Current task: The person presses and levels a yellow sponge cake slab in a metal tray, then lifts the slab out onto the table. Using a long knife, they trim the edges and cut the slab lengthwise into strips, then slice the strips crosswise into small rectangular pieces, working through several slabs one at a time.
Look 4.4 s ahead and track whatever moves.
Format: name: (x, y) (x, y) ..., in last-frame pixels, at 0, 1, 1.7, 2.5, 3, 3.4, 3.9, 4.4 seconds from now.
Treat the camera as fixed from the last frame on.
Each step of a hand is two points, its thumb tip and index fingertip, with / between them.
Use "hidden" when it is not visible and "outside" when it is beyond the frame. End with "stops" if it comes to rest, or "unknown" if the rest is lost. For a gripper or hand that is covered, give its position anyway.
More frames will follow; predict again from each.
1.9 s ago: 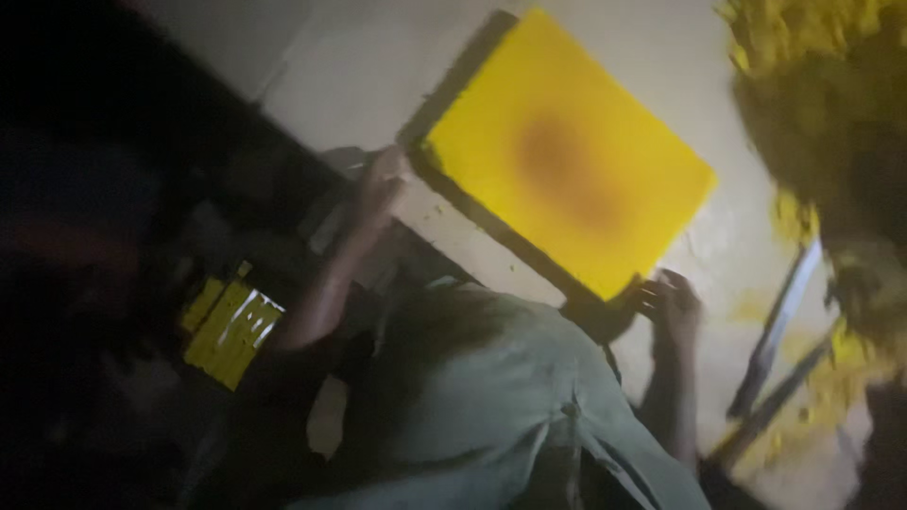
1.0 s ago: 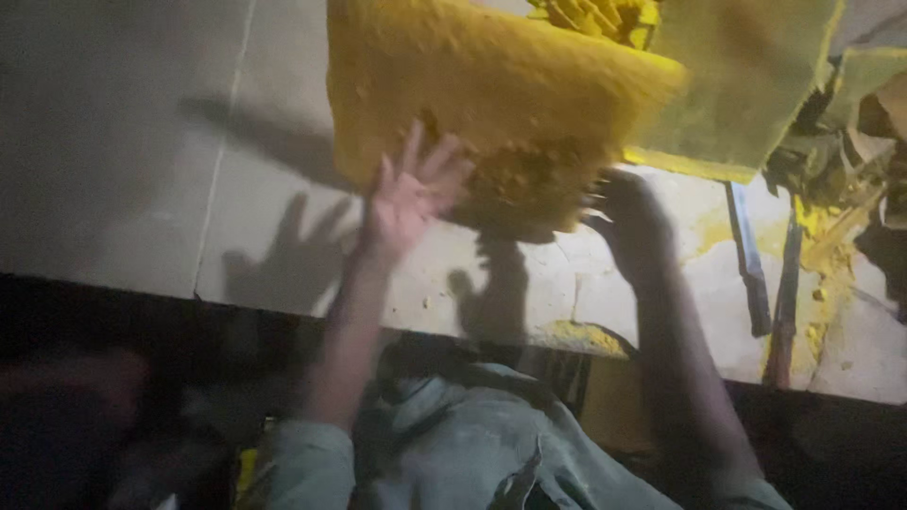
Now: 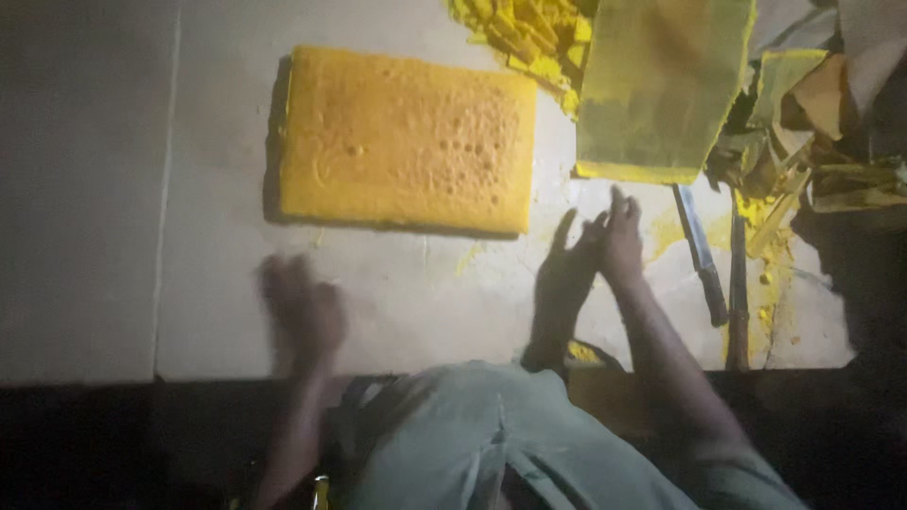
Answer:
large yellow sponge cake slab: (407, 142) (424, 179) (431, 220) stops
long knife with dark handle: (738, 283) (738, 283) (739, 274) (457, 177) (435, 167) (438, 160) (432, 145) (422, 296)
left hand: (327, 282)/(297, 255) (381, 133)/(351, 115) (341, 292)/(309, 262) (364, 351)/(368, 283) (354, 348)/(366, 284) (377, 349)/(368, 285) (351, 323)/(351, 278) (385, 347)/(375, 278)
right hand: (583, 219)/(616, 182) (491, 260)/(481, 270) (722, 313)/(733, 307) (447, 234)/(459, 227) (420, 212)/(440, 207) (442, 178)/(438, 201) (419, 158)/(437, 153) (406, 314)/(423, 299)

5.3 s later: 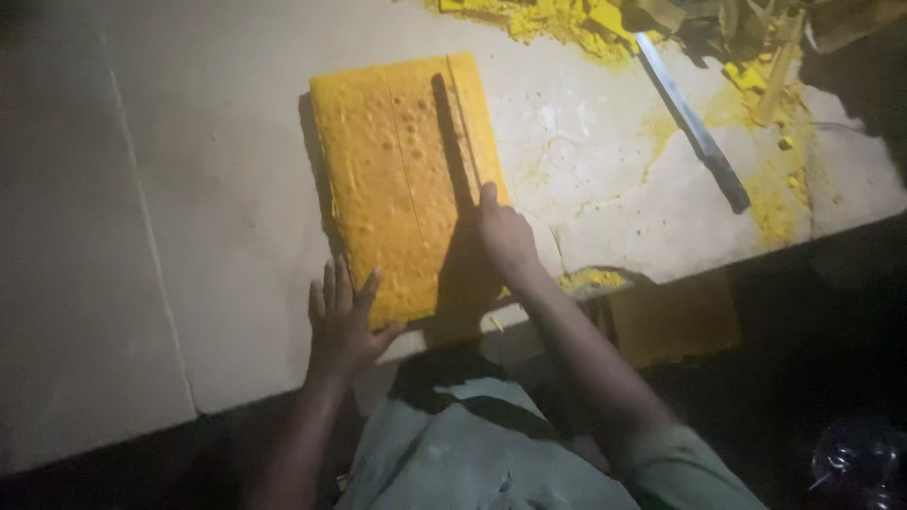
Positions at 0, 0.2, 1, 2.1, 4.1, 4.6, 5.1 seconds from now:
long knife with dark handle: (468, 149) (467, 121) (461, 85) (512, 306) hidden (468, 161) (678, 144)
left hand: (402, 325)/(375, 269) (415, 329)/(388, 266) (444, 292)/(438, 260) (484, 301)/(470, 228) (199, 112)/(191, 94) (414, 176)/(385, 123) (563, 337)/(572, 303)
right hand: (481, 206)/(486, 199) (478, 183)/(485, 169) (460, 119)/(470, 111) (523, 336)/(526, 321) unknown

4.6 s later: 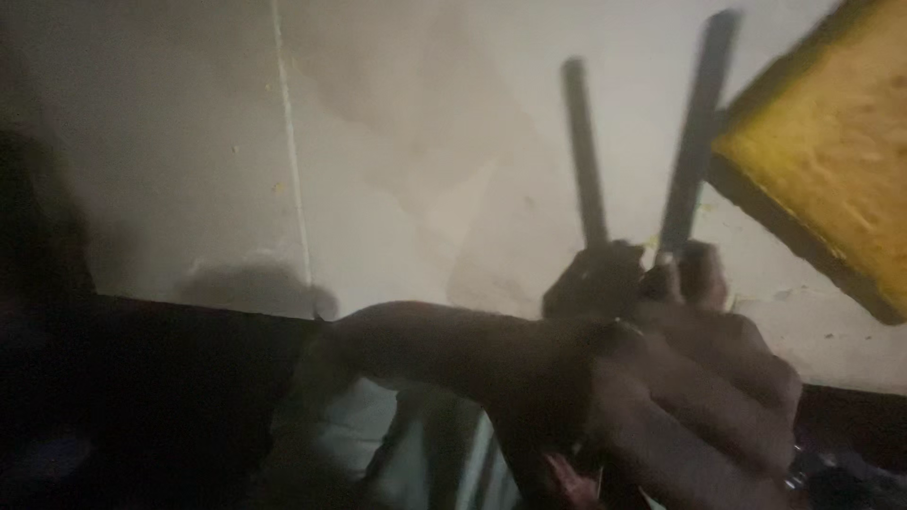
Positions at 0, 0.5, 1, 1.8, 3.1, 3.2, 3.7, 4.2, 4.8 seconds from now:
large yellow sponge cake slab: (843, 149) (843, 149) (848, 119) outside stops
long knife with dark handle: (694, 163) outside outside (630, 93) (552, 36) (551, 20) (536, 98) (530, 162) (507, 296)
long yellow cake strip: hidden hidden hidden (457, 137) (479, 162) stops
left hand: (684, 368)/(692, 286) (695, 464)/(714, 407) (846, 69)/outside (392, 279)/(393, 271) (531, 37)/outside (538, 36)/outside (452, 254)/(472, 186) (475, 282)/(476, 233) (493, 270)/(490, 226)
right hand: (673, 256)/(677, 253) (874, 328)/(904, 321) outside (603, 194)/(608, 180) (523, 146)/(552, 116) (520, 148)/(548, 118) (506, 189)/(539, 161) (504, 240)/(526, 223) (501, 356)/(517, 324)

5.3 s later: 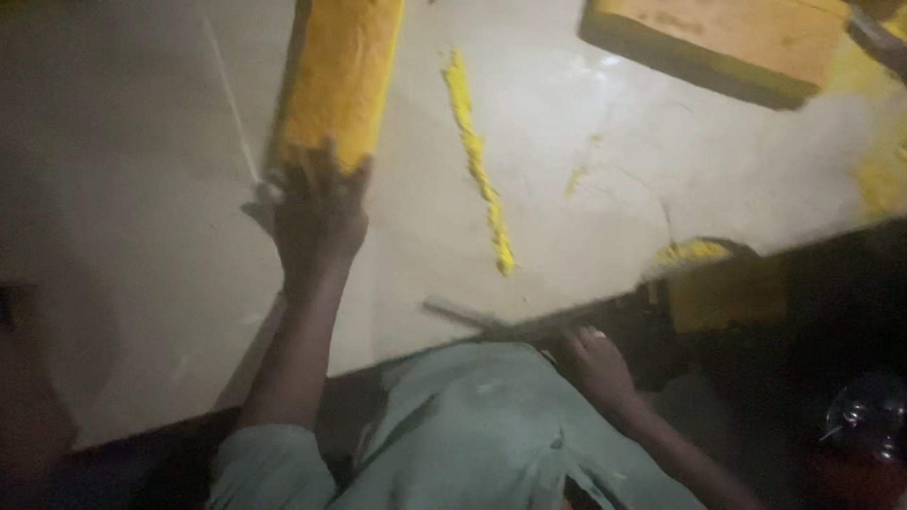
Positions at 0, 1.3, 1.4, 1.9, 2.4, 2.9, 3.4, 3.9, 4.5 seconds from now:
long knife with dark handle: (496, 326) (641, 213) (631, 216) (592, 260) (602, 258) (594, 227) (581, 265) (592, 264) (565, 198)
long yellow cake strip: (337, 78) (537, 256) (528, 252) (474, 271) stops
small yellow cake end piece: hidden hidden hidden hidden (591, 241) (589, 226) (616, 132) stops
left hand: (370, 196)/(348, 147) (581, 292)/(589, 208) (558, 290)/(571, 210) (564, 247)/(550, 195) (584, 237)/(567, 190) (588, 265)/(576, 244) (565, 234)/(551, 206) (576, 234)/(559, 196) (565, 234)/(553, 194)
right hand: (555, 354)/(558, 336) (655, 282)/(659, 261) (644, 292)/(637, 270) (597, 329)/(601, 297) (607, 329)/(618, 293) (598, 318)/(609, 295) (606, 325)/(606, 314) (608, 338)/(611, 295) (584, 273)/(585, 273)

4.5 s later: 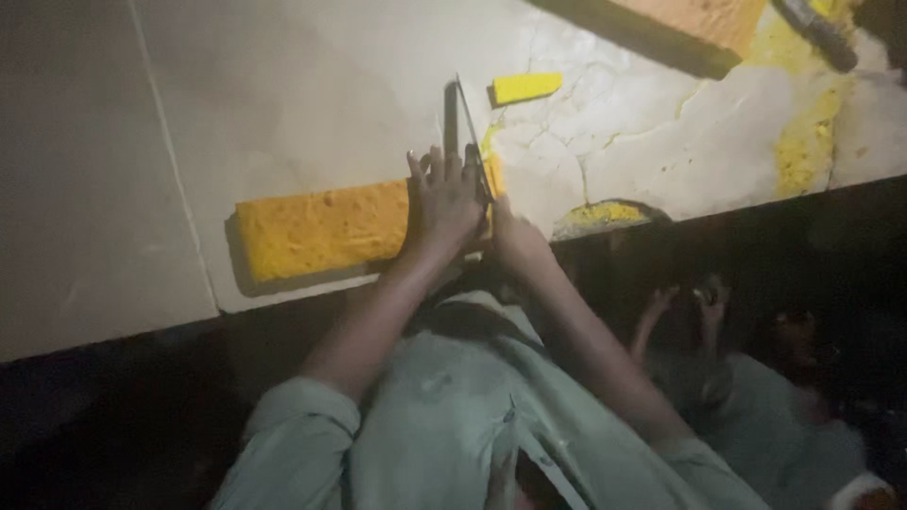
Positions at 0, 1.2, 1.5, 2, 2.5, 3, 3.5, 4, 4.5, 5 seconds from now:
long knife with dark handle: (480, 156) (474, 166) (502, 256) (462, 161) (465, 174) (476, 231) (488, 265) (442, 160) (451, 176) (461, 234)
left hand: (475, 190)/(464, 148) (470, 192)/(454, 145) (469, 195)/(452, 155) (457, 196)/(443, 155) (457, 193)/(442, 150) (456, 198)/(440, 158) (450, 200)/(432, 159) (439, 196)/(424, 148) (437, 198)/(421, 154) (438, 201)/(419, 159)
right hand: (495, 232)/(500, 235) (485, 252)/(497, 220) (507, 324)/(509, 278) (477, 241)/(491, 234) (474, 266)/(489, 220) (495, 300)/(506, 278) (486, 318)/(491, 286) (456, 241)/(465, 221) (452, 253)/(464, 224) (483, 309)/(486, 280)

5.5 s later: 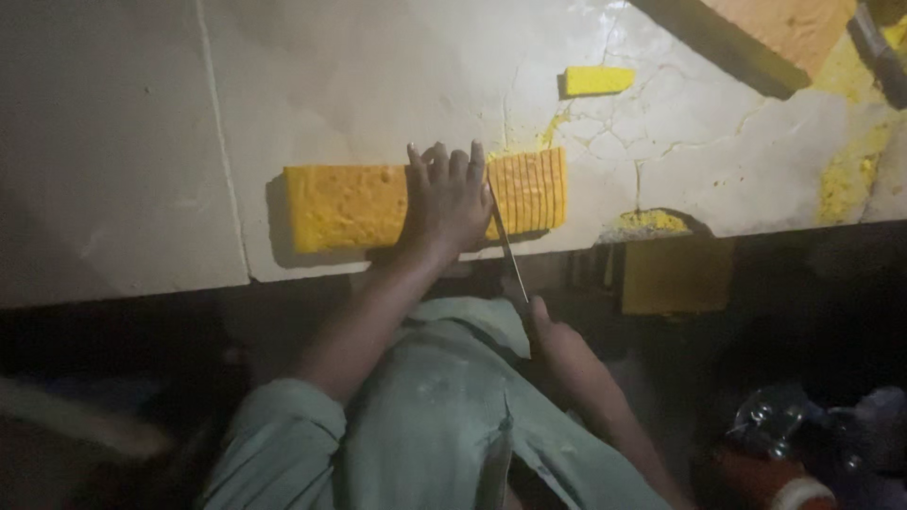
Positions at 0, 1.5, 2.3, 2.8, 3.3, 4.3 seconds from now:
long knife with dark handle: (513, 262) (481, 218) (470, 162) (471, 216) (484, 262) (450, 161)
left hand: (483, 189)/(469, 142) (470, 188)/(456, 141) (458, 184)/(445, 136) (458, 188)/(442, 141) (449, 190)/(434, 141) (438, 175)/(423, 126)
right hand: (513, 309)/(521, 291) (469, 302)/(501, 252) (462, 263)/(480, 227) (477, 281)/(485, 256) (483, 331)/(489, 283) (448, 243)/(468, 216)

